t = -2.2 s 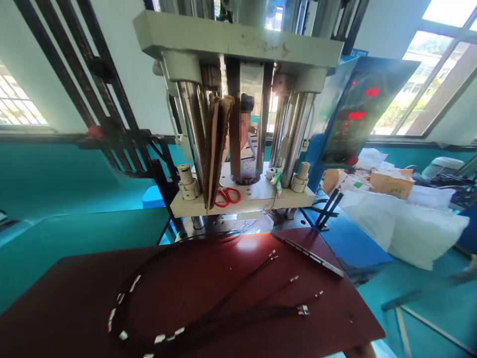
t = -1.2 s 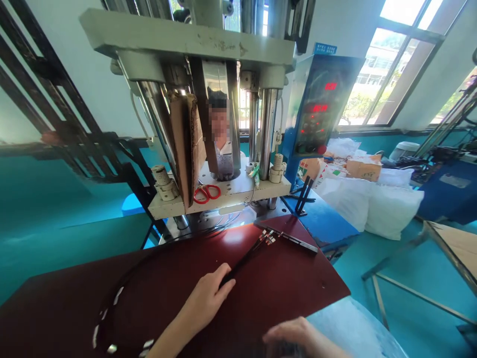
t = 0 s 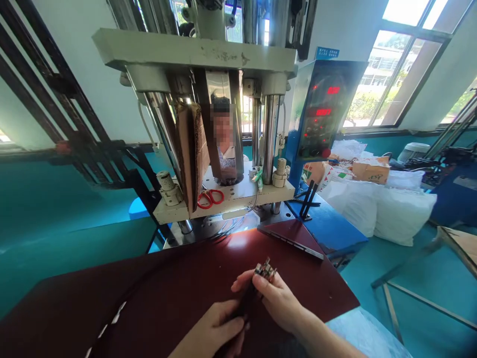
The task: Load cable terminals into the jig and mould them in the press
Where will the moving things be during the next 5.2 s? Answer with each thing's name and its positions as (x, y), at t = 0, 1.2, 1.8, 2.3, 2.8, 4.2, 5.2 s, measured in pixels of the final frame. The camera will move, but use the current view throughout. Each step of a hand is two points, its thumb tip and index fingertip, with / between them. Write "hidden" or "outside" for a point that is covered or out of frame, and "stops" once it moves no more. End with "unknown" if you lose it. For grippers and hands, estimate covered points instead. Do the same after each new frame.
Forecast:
black cable bundle with metal terminals: (237, 316) (232, 296) (240, 305) (245, 305) (238, 298) (240, 304) (239, 302)
slotted metal jig bar: (291, 243) (287, 246) (266, 259) (262, 258) (263, 258) (260, 264) (258, 264)
left hand: (250, 313)/(247, 328) (251, 268)/(250, 276) (261, 279)/(259, 283) (267, 291)/(269, 294) (261, 272)/(259, 280) (261, 275)/(261, 282) (255, 268)/(252, 279)
right hand: (254, 276)/(239, 281) (313, 267)/(306, 262) (273, 266)/(269, 282) (270, 269)/(264, 283) (271, 269)/(265, 280) (269, 273)/(262, 262) (269, 274)/(261, 263)

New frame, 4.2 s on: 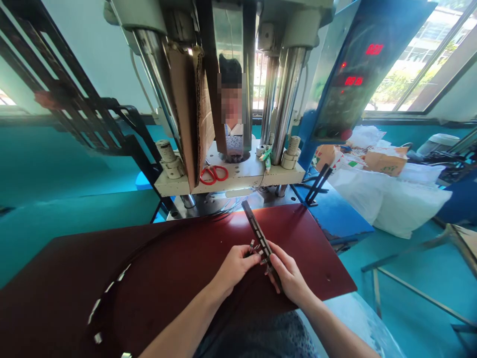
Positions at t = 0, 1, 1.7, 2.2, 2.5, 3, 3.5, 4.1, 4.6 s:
left hand: (263, 255)/(261, 260) (257, 247)/(253, 257) (254, 246)/(250, 258) (251, 241)/(246, 251) (251, 241)/(247, 250) (251, 238)/(248, 247) (228, 225)/(236, 234) (246, 235)/(242, 245) (245, 235)/(241, 244)

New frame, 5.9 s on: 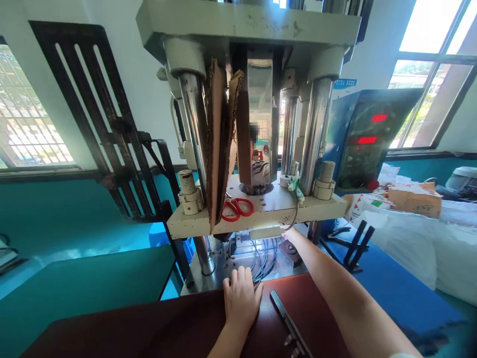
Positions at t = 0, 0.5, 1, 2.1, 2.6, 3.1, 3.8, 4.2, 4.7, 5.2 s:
black cable bundle with white labels: (224, 298) (220, 298) (231, 295) (282, 339) (269, 316) (258, 286) (261, 283) stops
metal jig bar with plastic runner: hidden hidden hidden (267, 264) (308, 276) (310, 283) (319, 282) stops
left hand: (258, 280)/(250, 271) (255, 280)/(250, 270) (254, 283)/(254, 271) (296, 307)/(294, 319) (280, 286)/(282, 292) (270, 264)/(271, 268) (271, 265)/(272, 279) (272, 265)/(273, 273) (272, 266)/(274, 276) (271, 266)/(273, 278)

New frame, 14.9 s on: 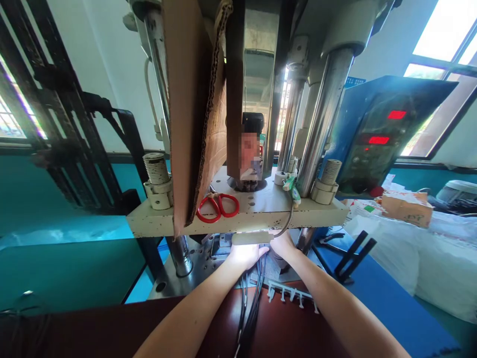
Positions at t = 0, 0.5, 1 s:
left hand: (267, 247)/(265, 232) (256, 244)/(256, 237) (259, 248)/(260, 234)

